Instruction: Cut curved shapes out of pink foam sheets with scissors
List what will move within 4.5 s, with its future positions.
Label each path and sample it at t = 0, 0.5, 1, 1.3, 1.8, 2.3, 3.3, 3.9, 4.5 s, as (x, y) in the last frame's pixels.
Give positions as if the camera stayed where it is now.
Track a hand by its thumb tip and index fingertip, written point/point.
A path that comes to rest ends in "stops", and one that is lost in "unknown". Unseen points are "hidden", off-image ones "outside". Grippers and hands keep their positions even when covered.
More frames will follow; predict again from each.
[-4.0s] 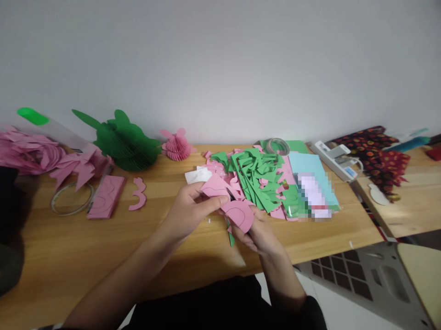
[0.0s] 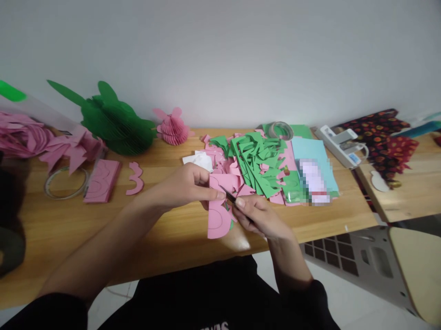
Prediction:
pink sheet with traced curves: (219, 207) (220, 201) (208, 204) (200, 205) (193, 204) (194, 202) (208, 205) (207, 205) (205, 206)
dark scissors: (238, 205) (236, 200) (228, 198) (222, 198) (218, 197) (219, 196) (223, 195) stops
left hand: (227, 197)/(226, 202) (222, 189)/(221, 196) (214, 188)/(207, 200) (207, 189)/(200, 199) (202, 191)/(190, 197) (200, 184)/(191, 194) (211, 183)/(204, 195) (209, 185)/(204, 194) (207, 186)/(201, 194)
right hand: (236, 197)/(248, 223) (235, 193)/(246, 217) (227, 193)/(242, 218) (220, 193)/(237, 219) (215, 192)/(231, 218) (217, 192)/(233, 217) (221, 187)/(228, 214) (220, 185)/(227, 214) (219, 186)/(230, 216)

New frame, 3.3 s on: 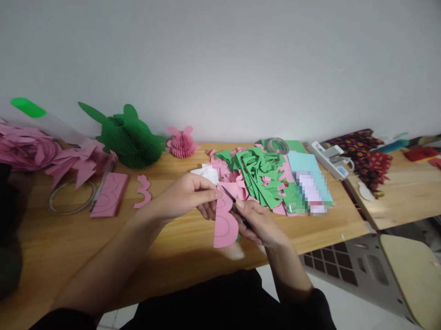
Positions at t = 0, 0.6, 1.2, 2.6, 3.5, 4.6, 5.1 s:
pink sheet with traced curves: (225, 217) (224, 217) (222, 219) (238, 215) (234, 217) (234, 219) (231, 225)
dark scissors: (237, 207) (236, 207) (235, 207) (238, 196) (230, 190) (230, 191) (231, 195)
right hand: (236, 200)/(241, 226) (235, 199)/(241, 226) (234, 199)/(244, 228) (236, 192)/(230, 221) (236, 195)/(238, 225) (235, 195)/(233, 224) (235, 199)/(237, 230)

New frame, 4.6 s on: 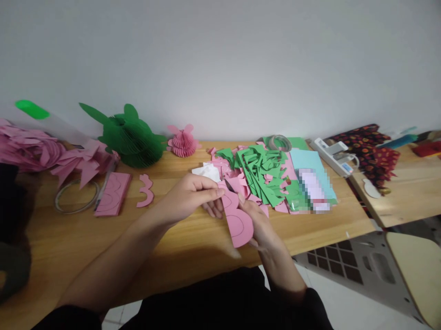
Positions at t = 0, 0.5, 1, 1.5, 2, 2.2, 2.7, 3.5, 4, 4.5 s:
pink sheet with traced curves: (235, 217) (233, 223) (217, 235) (221, 229) (221, 230) (222, 229) (218, 233) (212, 252) (209, 304) (218, 319)
dark scissors: (231, 189) (232, 193) (234, 212) (234, 206) (234, 206) (234, 206) (234, 207) (232, 218) (235, 243) (250, 259)
left hand: (229, 194)/(227, 208) (229, 199)/(226, 209) (222, 205)/(213, 220) (224, 202)/(215, 215) (226, 202)/(216, 215) (227, 204)/(216, 216) (227, 205)/(214, 216) (224, 215)/(210, 231) (230, 249)/(204, 274) (239, 261)/(216, 288)
right hand: (236, 193)/(234, 222) (236, 197)/(239, 228) (237, 206)/(243, 234) (235, 202)/(240, 229) (234, 201)/(238, 228) (235, 201)/(239, 229) (235, 204)/(240, 232) (237, 214)/(243, 239) (243, 245)/(250, 263) (260, 264)/(264, 274)

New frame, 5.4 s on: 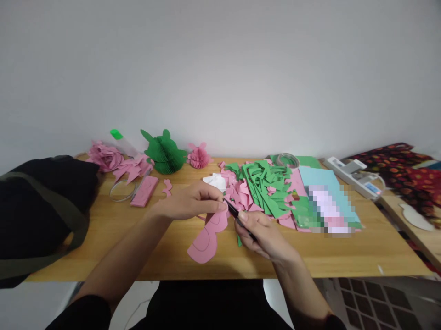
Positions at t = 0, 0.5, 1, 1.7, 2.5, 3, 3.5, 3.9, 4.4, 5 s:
pink sheet with traced curves: (209, 234) (229, 207) (234, 200) (239, 213) (220, 214) (239, 222) (231, 202) (240, 204) (239, 212) (219, 190)
dark scissors: (236, 215) (248, 196) (252, 190) (256, 198) (238, 194) (233, 192) (223, 209) (232, 209) (241, 195) (242, 189)
left hand: (228, 207)/(211, 218) (239, 191)/(228, 200) (237, 191)/(230, 195) (233, 192)/(226, 182) (224, 208)/(217, 210) (241, 214)/(238, 213) (228, 199)/(229, 196) (238, 200)/(239, 198) (241, 201)/(239, 201) (216, 186)/(212, 187)
right hand: (240, 211)/(246, 236) (251, 190)/(251, 213) (254, 183)/(243, 200) (241, 202)/(245, 208) (233, 197)/(231, 207) (228, 216)/(232, 193) (336, 211)/(336, 209) (322, 209)/(337, 204) (238, 212)/(240, 199) (231, 191)/(232, 197)

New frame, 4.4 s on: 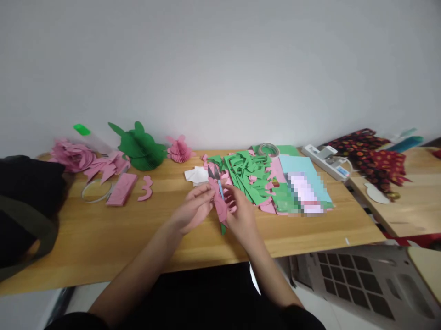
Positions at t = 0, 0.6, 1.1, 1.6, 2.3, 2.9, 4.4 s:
pink sheet with traced curves: (218, 202) (197, 182) (188, 172) stops
dark scissors: (220, 185) (220, 179) (222, 178) (206, 184) stops
left hand: (218, 190)/(217, 191) (193, 178)/(190, 179) (196, 173)/(194, 181) (200, 171)/(197, 176) (200, 171)/(198, 177) (200, 170)/(198, 176) (198, 169)/(193, 175)
right hand: (218, 202)/(220, 190) (209, 182)/(211, 188) (225, 175)/(215, 187) (207, 178)/(207, 198) (208, 175)/(208, 197) (208, 176)/(207, 196) (209, 178)/(210, 201)

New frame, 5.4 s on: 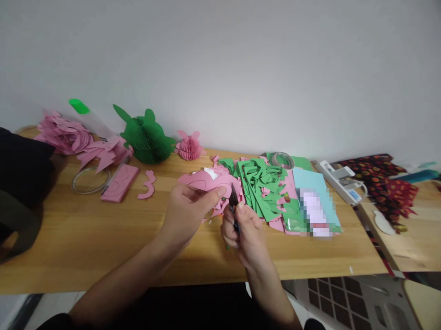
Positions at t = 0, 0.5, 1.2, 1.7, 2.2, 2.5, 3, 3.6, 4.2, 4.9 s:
pink sheet with traced curves: (207, 182) (208, 179) (216, 173) (219, 176) (221, 176) (219, 177) (224, 176) (226, 178) (229, 177) (236, 181)
dark scissors: (234, 204) (234, 205) (235, 206) (237, 208) (237, 208) (236, 210) (236, 209) (240, 209) (241, 211) (243, 213)
left hand: (224, 189)/(223, 198) (224, 187)/(224, 194) (225, 185)/(223, 193) (228, 191)/(226, 197) (229, 191)/(230, 194) (228, 196)/(217, 201) (230, 191)/(223, 200) (233, 194)/(229, 203) (232, 195)/(227, 206) (235, 199)/(227, 210)
right hand: (238, 202)/(232, 224) (240, 203)/(233, 223) (240, 206)/(236, 227) (243, 207)/(239, 228) (243, 209)/(240, 231) (243, 212)/(241, 234) (243, 209)/(241, 231) (246, 209)/(244, 230) (246, 210)/(243, 232) (247, 213)/(248, 234)

